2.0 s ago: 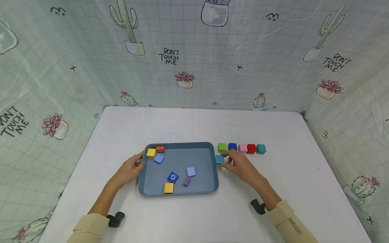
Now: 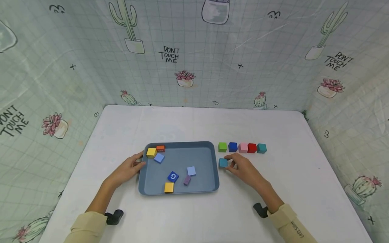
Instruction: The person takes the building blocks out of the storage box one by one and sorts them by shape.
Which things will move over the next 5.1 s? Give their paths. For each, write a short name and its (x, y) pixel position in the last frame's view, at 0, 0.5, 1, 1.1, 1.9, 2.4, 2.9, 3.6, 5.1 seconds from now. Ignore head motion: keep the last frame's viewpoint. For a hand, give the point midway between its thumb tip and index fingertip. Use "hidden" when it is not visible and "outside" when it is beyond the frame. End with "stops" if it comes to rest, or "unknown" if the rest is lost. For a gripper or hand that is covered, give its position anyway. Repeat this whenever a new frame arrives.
right hand: (224, 165) (225, 167) (224, 168) (224, 168) (224, 169) (223, 167) (219, 161) (206, 162) (191, 172)

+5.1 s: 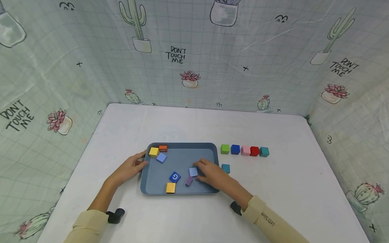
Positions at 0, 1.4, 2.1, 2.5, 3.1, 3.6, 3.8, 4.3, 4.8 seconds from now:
flat light blue square block: (193, 172) (197, 165) (218, 153) (227, 153) (238, 157) (238, 164) (237, 166) stops
right hand: (193, 172) (199, 167) (219, 156) (228, 155) (239, 159) (239, 165) (239, 168) stops

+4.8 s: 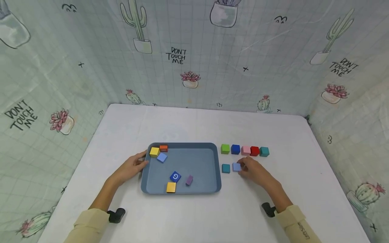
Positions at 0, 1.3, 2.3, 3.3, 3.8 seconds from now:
right hand: (237, 169) (204, 167) (187, 181) (193, 182) (195, 180)

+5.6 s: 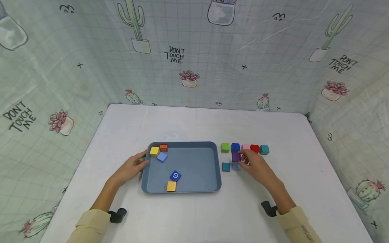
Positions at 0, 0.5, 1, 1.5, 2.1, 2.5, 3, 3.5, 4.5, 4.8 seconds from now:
flat purple square block: (236, 157) (244, 160) (245, 164) stops
right hand: (237, 160) (246, 163) (247, 167) (244, 162) (215, 158) (193, 165) (177, 176) (173, 178) (176, 175) (178, 174)

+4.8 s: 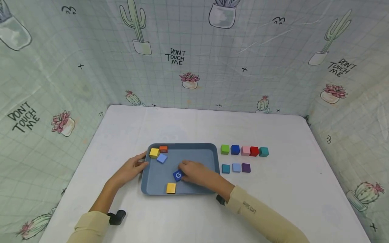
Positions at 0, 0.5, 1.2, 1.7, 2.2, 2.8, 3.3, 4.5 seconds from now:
blue block with letter G: (178, 175) (187, 170) (196, 164) (208, 158) (224, 159) (243, 156) (255, 160) (256, 167)
right hand: (179, 176) (188, 170) (197, 166) (210, 162) (226, 161) (245, 159) (257, 162) (257, 166)

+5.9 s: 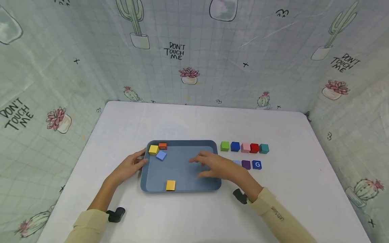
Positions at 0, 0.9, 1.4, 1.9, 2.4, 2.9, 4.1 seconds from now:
right hand: (193, 171) (171, 183) (168, 160) (164, 157) (162, 155) (161, 154) (166, 156)

